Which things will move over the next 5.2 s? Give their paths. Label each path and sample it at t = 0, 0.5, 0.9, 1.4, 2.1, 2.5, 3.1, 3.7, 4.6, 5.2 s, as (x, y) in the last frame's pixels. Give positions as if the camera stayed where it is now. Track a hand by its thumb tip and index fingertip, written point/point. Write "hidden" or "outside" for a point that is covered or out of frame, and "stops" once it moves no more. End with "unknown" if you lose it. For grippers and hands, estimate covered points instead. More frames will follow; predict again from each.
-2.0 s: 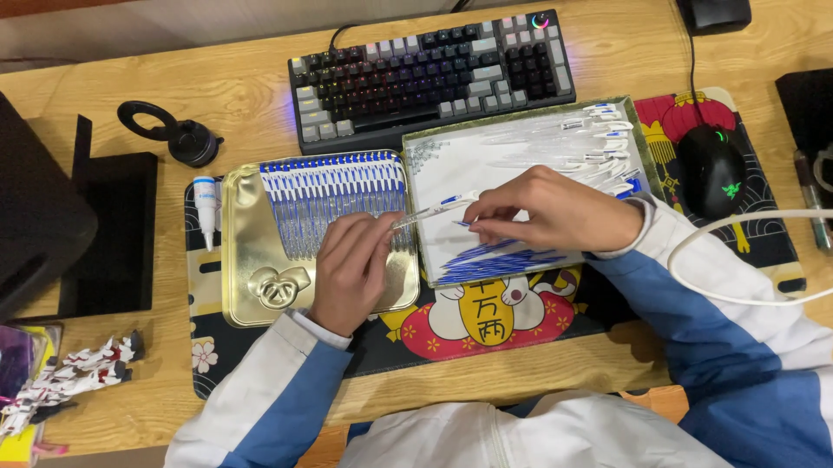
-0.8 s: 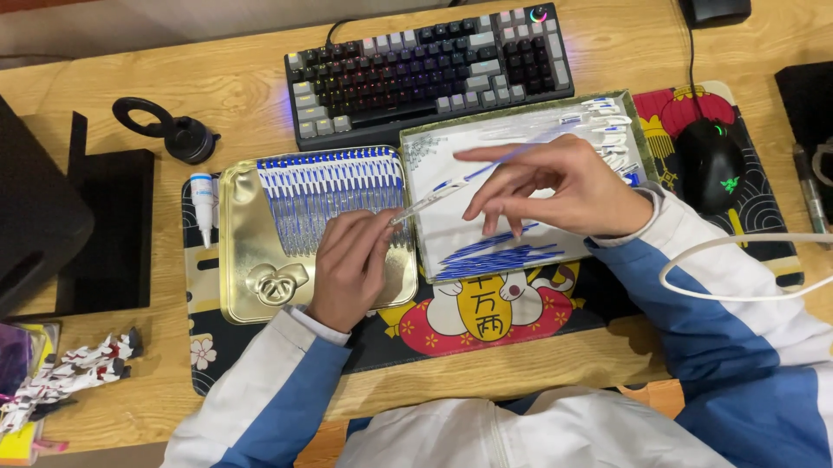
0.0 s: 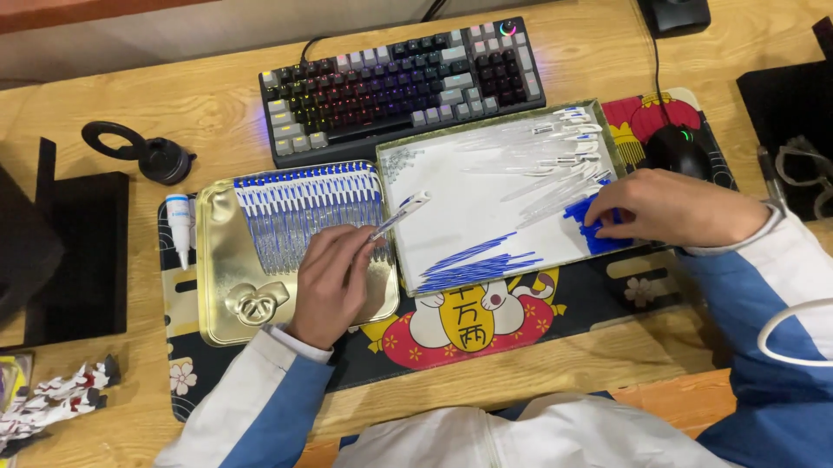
clear pen barrel with white clip: (396, 218) (401, 219) (403, 220) (410, 223) (412, 222) (411, 224) (408, 224) (403, 228) (413, 234) (415, 256)
blue ink refill: (393, 221) (398, 220) (401, 221) (404, 225) (406, 224) (405, 225) (403, 226) (399, 229) (408, 236) (411, 256)
blue pen plunger: hidden hidden (588, 217) (477, 197) (491, 187) (488, 193) (485, 192) (481, 193) (472, 216) (464, 259)
left hand: (369, 248)/(376, 230) (370, 250)/(378, 231) (371, 249)/(378, 229) (369, 249)/(377, 228) (365, 248)/(378, 224) (363, 248)/(378, 224) (364, 249)/(378, 225) (369, 252)/(381, 228) (373, 255)/(386, 233) (377, 258)/(393, 239)
right hand: (600, 235)/(588, 228) (596, 238)/(601, 237) (580, 233)/(578, 223) (469, 215)/(458, 200) (468, 196)/(456, 197) (468, 206)/(453, 205) (471, 208)/(455, 208) (461, 211)/(440, 211) (447, 231)/(421, 223) (461, 263)/(426, 262)

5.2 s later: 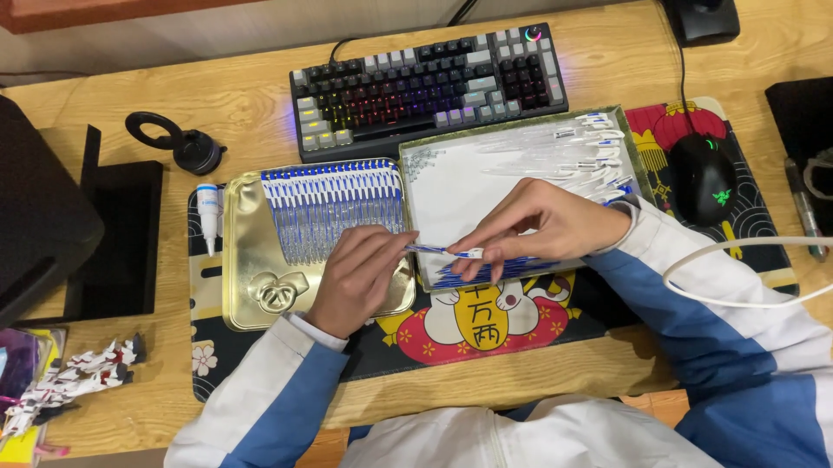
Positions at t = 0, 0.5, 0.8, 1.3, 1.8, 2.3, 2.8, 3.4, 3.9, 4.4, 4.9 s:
clear pen barrel with white clip: (437, 250) (443, 252) (445, 255) (317, 202) (251, 225) (269, 219) stops
blue ink refill: (433, 250) (438, 252) (439, 255) (316, 206) (252, 229) hidden hidden hidden hidden hidden hidden
blue pen plunger: (485, 255) (499, 249) (494, 248) (326, 151) (247, 187) (261, 180) (262, 177) (262, 177) hidden hidden hidden
left hand: (399, 252)/(416, 233) (405, 255)/(422, 237) (416, 263)/(427, 243) (328, 232)/(316, 190) (261, 241)/(248, 215) (274, 229)/(260, 216) (275, 228)/(265, 209) (277, 229)/(265, 205) (279, 228)/(264, 199) (265, 227)/(267, 205) (345, 238)/(352, 208)
right hand: (484, 257)/(449, 255) (475, 265)/(447, 251) (473, 260)/(446, 249) (465, 219)/(442, 166) (467, 233)/(436, 185) (478, 217)/(442, 195) (532, 190)/(529, 178) (536, 177)/(531, 162) (536, 178)/(533, 164) (539, 167)/(533, 161) (448, 221)/(447, 215)

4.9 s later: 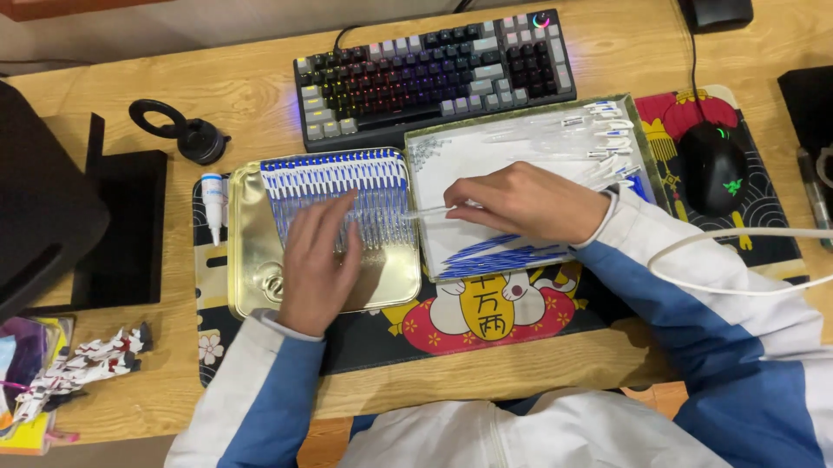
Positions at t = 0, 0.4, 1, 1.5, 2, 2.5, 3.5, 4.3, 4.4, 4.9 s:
clear pen barrel with white clip: (432, 212) (425, 219) (430, 210) (431, 211) (430, 211) (430, 210) (420, 202) (415, 198) stops
left hand: (354, 228)/(362, 198) (410, 228)/(417, 215) (404, 232)/(409, 216) (405, 233)/(408, 217) (405, 233)/(408, 217) (404, 233)/(408, 217) (394, 226)/(396, 211) stops
right hand: (458, 210)/(457, 205) (434, 214)/(430, 213) (464, 187)/(451, 164) (460, 202)/(442, 174) (464, 197)/(451, 172) (475, 189)/(453, 175) (455, 178)/(449, 162) (458, 175)/(448, 168) (456, 181)/(443, 169) (468, 256)/(459, 242)

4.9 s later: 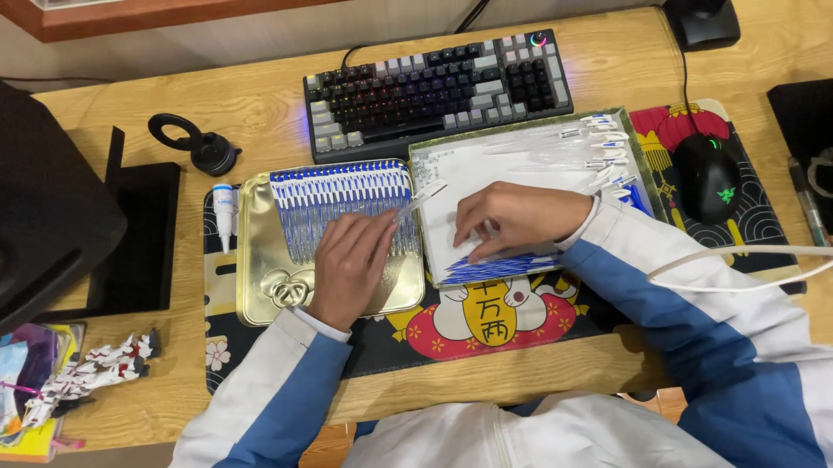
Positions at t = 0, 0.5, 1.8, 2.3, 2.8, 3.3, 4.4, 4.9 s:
clear pen barrel with white clip: (413, 205) (416, 206) (421, 203) (429, 224) (418, 216) (424, 218) (428, 215) (433, 215)
blue ink refill: hidden hidden (487, 177) (450, 220) (415, 217) (420, 220) (425, 216) (428, 217)
blue pen plunger: hidden hidden hidden hidden hidden hidden (604, 212) (501, 193)
right hand: (469, 259)/(460, 246) (478, 264)/(481, 258) (475, 183)/(460, 178) (474, 214)/(462, 191) (536, 203)/(532, 207) (591, 245)/(599, 248) (604, 220)/(598, 214) (482, 205)/(462, 188)

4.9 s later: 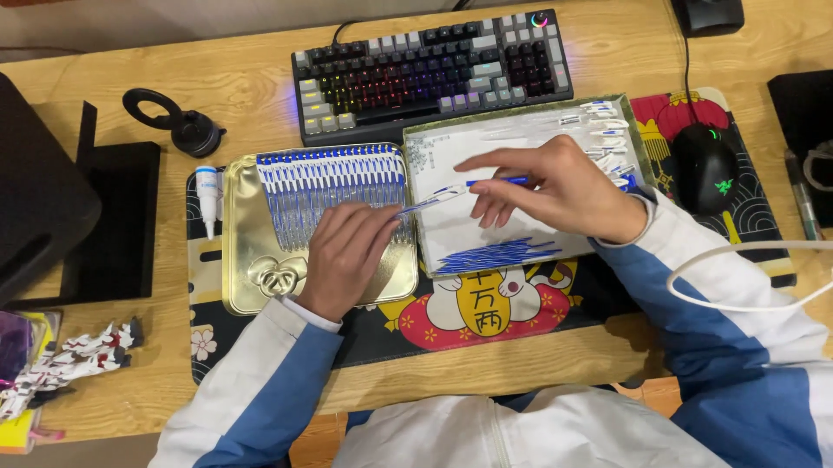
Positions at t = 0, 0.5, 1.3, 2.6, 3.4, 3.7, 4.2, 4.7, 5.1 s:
clear pen barrel with white clip: (427, 203) (423, 204) (416, 220) (418, 229) (317, 180) (241, 228) (265, 205) (270, 197) (266, 197)
blue ink refill: (422, 205) (418, 207) (411, 221) (413, 229) (316, 184) (241, 233) hidden hidden hidden
blue pen plunger: (500, 181) (490, 170) (464, 206) hidden (333, 126) (234, 185) (253, 167) (260, 155) (258, 155)
left hand: (395, 225)/(400, 209) (394, 226)/(399, 210) (393, 231)/(396, 219) (400, 235)/(404, 226) (321, 216)/(317, 191) (249, 247)/(228, 213) (272, 217)/(259, 201) (279, 213)/(261, 190) (279, 210)/(262, 185)
right hand: (480, 193)/(459, 175) (465, 183)/(466, 185) (476, 205)/(455, 209) (455, 235)/(426, 227) (477, 205)/(448, 153) (515, 195)/(489, 143) (524, 188)/(486, 158) (501, 228)/(502, 225) (549, 182)/(553, 167)

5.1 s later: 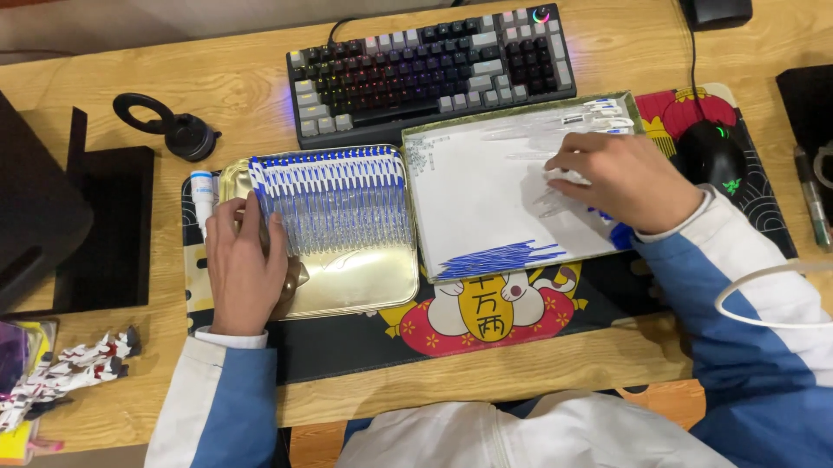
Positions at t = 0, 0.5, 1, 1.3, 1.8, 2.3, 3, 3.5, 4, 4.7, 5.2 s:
clear pen barrel with white clip: hidden hidden hidden hidden (566, 144) (541, 169) (529, 173) (489, 182) (430, 226) (421, 225) (403, 202)
left hand: (275, 218)/(257, 192) (274, 218)/(256, 191) (274, 217)/(258, 194) (281, 218)/(259, 192) (279, 218)/(255, 189) (265, 214)/(257, 195) (274, 221)/(263, 188) (274, 220)/(258, 190) (257, 215)/(253, 189) (389, 242)/(398, 214) (368, 233)/(379, 208)
right hand: (552, 186)/(555, 170) (568, 165)/(575, 163) (575, 149)/(579, 132) (575, 145)/(583, 140) (566, 147)/(579, 136) (544, 173)/(551, 159) (531, 180)/(537, 166) (503, 186)/(507, 184) (443, 229)/(446, 228) (455, 185)/(432, 185) (448, 200)/(434, 182)

